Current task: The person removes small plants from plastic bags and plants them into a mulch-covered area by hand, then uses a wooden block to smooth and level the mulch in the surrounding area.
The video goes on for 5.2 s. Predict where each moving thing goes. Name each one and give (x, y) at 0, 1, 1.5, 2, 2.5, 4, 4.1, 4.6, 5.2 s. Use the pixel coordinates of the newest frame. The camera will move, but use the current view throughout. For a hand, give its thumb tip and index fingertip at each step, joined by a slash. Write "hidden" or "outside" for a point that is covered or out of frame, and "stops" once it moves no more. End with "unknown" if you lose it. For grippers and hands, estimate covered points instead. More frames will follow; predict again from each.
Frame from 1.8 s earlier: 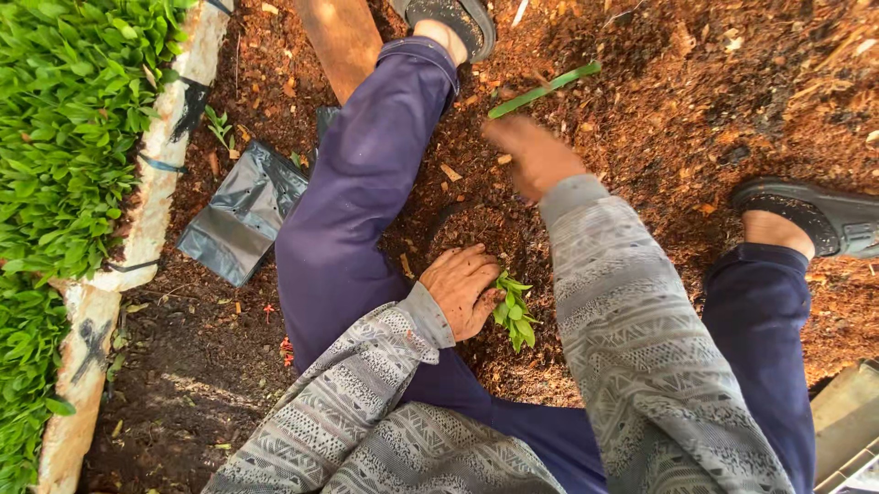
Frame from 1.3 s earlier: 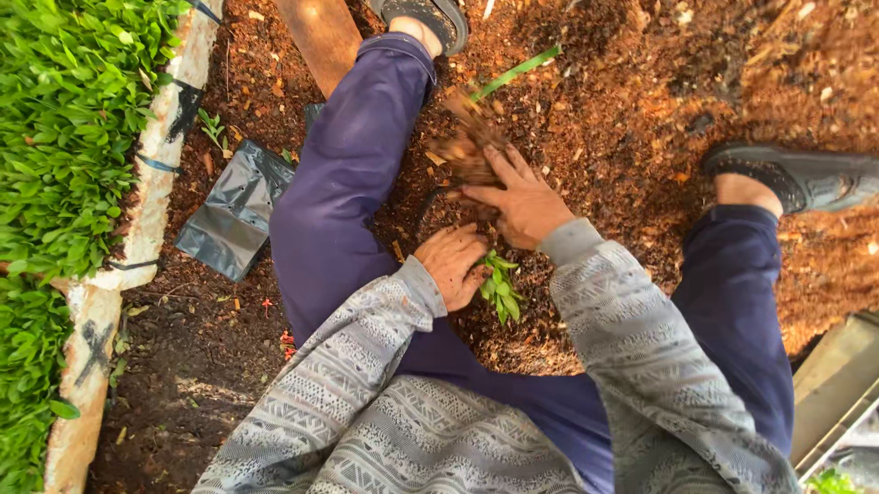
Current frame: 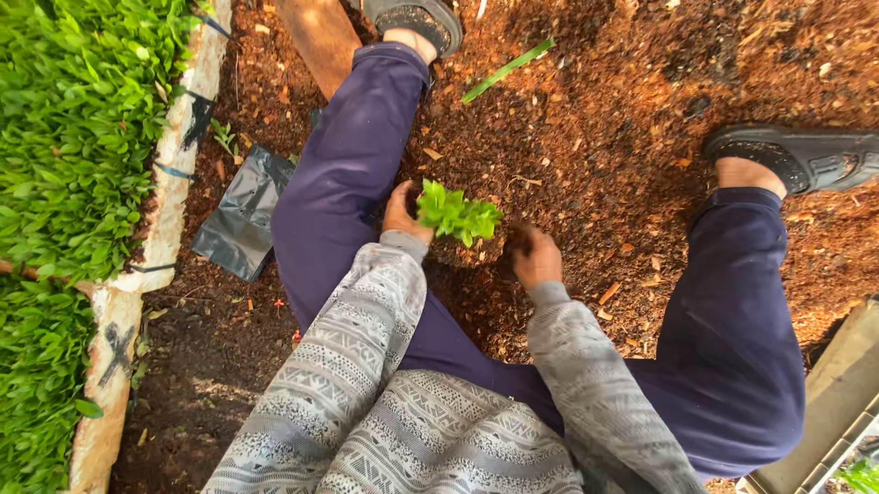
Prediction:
green seedling in a black plastic bag: (457, 229) (448, 238) (459, 238) (460, 239) (468, 247) (469, 251) (463, 230) (485, 245) (471, 236)
left hand: (438, 201)/(413, 177) (421, 189)/(420, 184) (447, 205)/(420, 188) (441, 212)/(403, 208) (449, 202)/(411, 199) (441, 193)/(443, 187) (434, 188)/(431, 183) (489, 221)/(485, 187) (436, 185)/(430, 190)
right hand: (515, 250)/(522, 221) (501, 226)/(481, 199) (520, 236)/(505, 202) (512, 226)/(505, 204) (492, 227)/(507, 197) (504, 231)/(474, 209) (494, 234)/(472, 210) (503, 230)/(500, 218) (489, 259)/(483, 233)

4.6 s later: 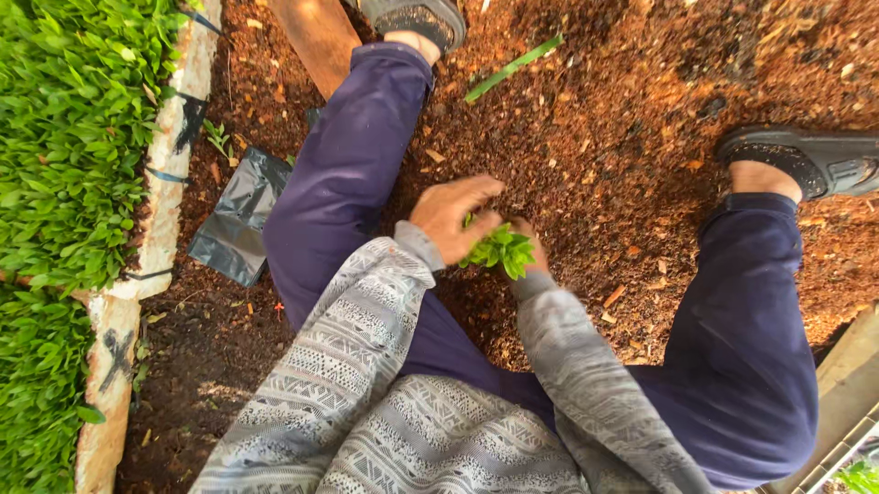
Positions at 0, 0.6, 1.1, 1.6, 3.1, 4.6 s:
green seedling in a black plastic bag: (492, 247) (478, 238) (473, 213) (474, 259) (454, 217) (515, 236)
left hand: (496, 225)/(494, 189) (444, 186)/(437, 190) (454, 201)/(427, 180) (481, 243)/(472, 238) (436, 191)/(424, 170) (500, 192)/(501, 173)
right hand: (511, 231)/(508, 219) (496, 262)/(491, 236) (527, 291)/(519, 247) (495, 217)/(494, 175) (501, 246)/(513, 226) (598, 240)/(556, 223)

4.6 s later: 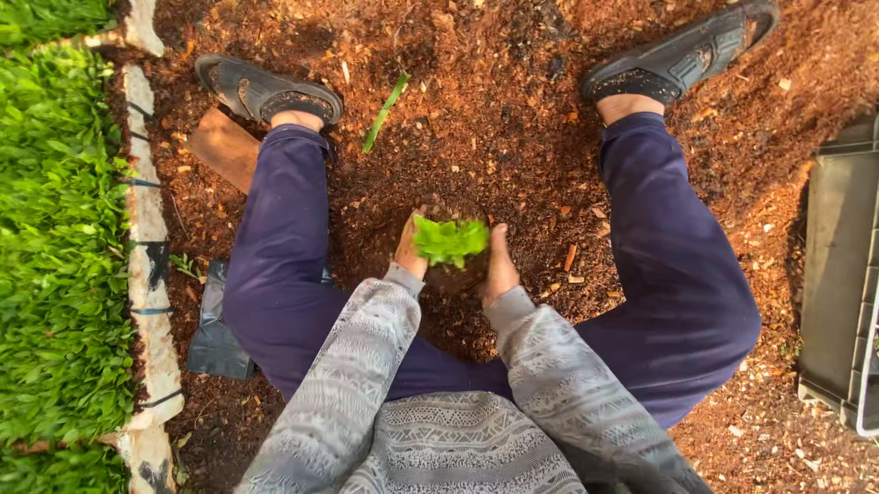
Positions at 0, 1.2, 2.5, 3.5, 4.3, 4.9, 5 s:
left hand: (423, 218)/(421, 202) (426, 216)/(416, 202) (426, 226)/(409, 231) (419, 227)/(401, 240) (411, 243)/(409, 248) (393, 240)/(386, 240) (389, 243)/(383, 247)
right hand: (510, 223)/(480, 223) (513, 228)/(508, 235) (489, 251)/(494, 245) (491, 253)/(497, 250) (492, 253)/(498, 262) (481, 248)/(486, 255) (479, 250)/(484, 258)

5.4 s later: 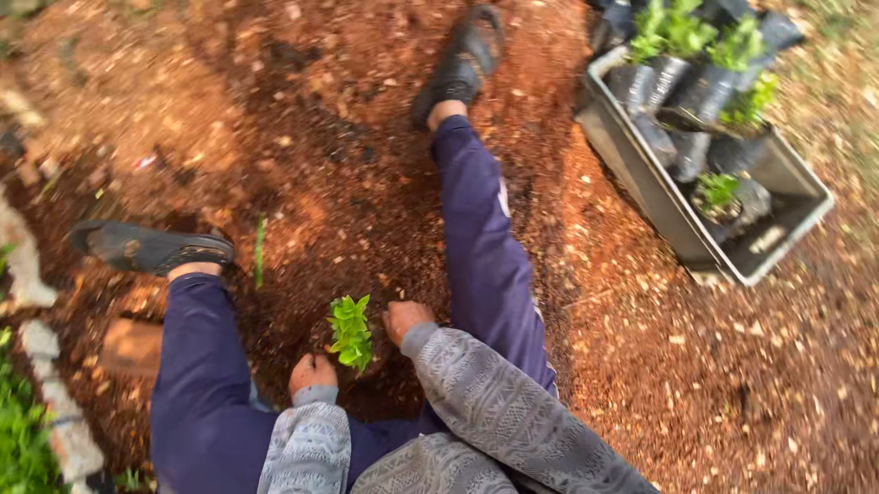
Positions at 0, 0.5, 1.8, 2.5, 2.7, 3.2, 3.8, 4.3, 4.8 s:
green seedling in a black plastic bag: (354, 338) (357, 349) (666, 369) (858, 390) (875, 421) (825, 435) hidden hidden hidden
left hand: (322, 353)/(320, 362) (316, 354)/(317, 360) (592, 357)/(575, 364) (613, 314)/(608, 311) (612, 315)/(607, 310) (470, 326)/(469, 317) outside (208, 441)/(201, 447) (168, 399)/(160, 414)
right hand: (384, 315)/(394, 319) (391, 332)/(400, 338) (694, 369)/(693, 381) outside outside/(875, 493) (623, 377)/(654, 378) (516, 234)/(531, 207) (502, 233)/(514, 205) unknown

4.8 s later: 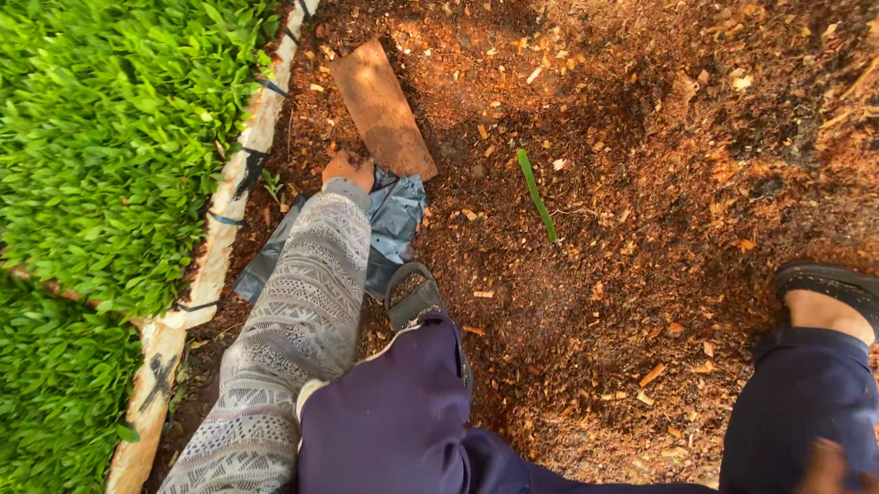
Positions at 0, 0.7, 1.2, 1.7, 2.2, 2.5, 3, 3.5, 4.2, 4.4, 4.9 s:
wooden block: (383, 110) (423, 68) (579, 240) (515, 227) (518, 209) (466, 277) (607, 252) (609, 317) (574, 267) (677, 267) outside
left hand: (370, 162)/(352, 163) (420, 109)/(406, 105) (524, 298)/(529, 262) (458, 303)/(473, 281) (409, 274)/(402, 242) (407, 280)/(394, 246) (418, 277)/(396, 239) (422, 270)/(401, 229) (391, 288)/(380, 252) (369, 314)/(357, 280) (379, 304)/(374, 270)

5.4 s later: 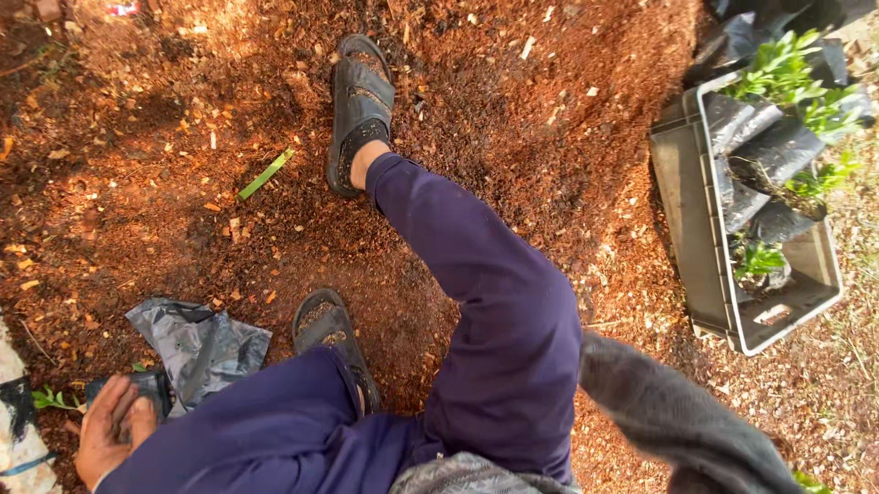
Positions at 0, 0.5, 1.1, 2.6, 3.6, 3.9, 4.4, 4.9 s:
wooden block: (580, 156) (507, 166) hidden (235, 237) (299, 118) (357, 144) (355, 239) (185, 199)
left hand: (147, 403)/(121, 390) (194, 382)/(174, 366) (203, 386)/(185, 367) (200, 327)/(167, 325) (244, 327)/(203, 326) (131, 319)/(101, 312) (323, 271)/(318, 220) (164, 244)/(124, 231)
right hand: (498, 263)/(500, 249) (535, 182)/(540, 170) (586, 326)/(606, 307) (257, 252)/(266, 229) (305, 139)/(320, 106) (364, 159)/(378, 129) (384, 249)/(370, 223) (427, 192)/(430, 134)

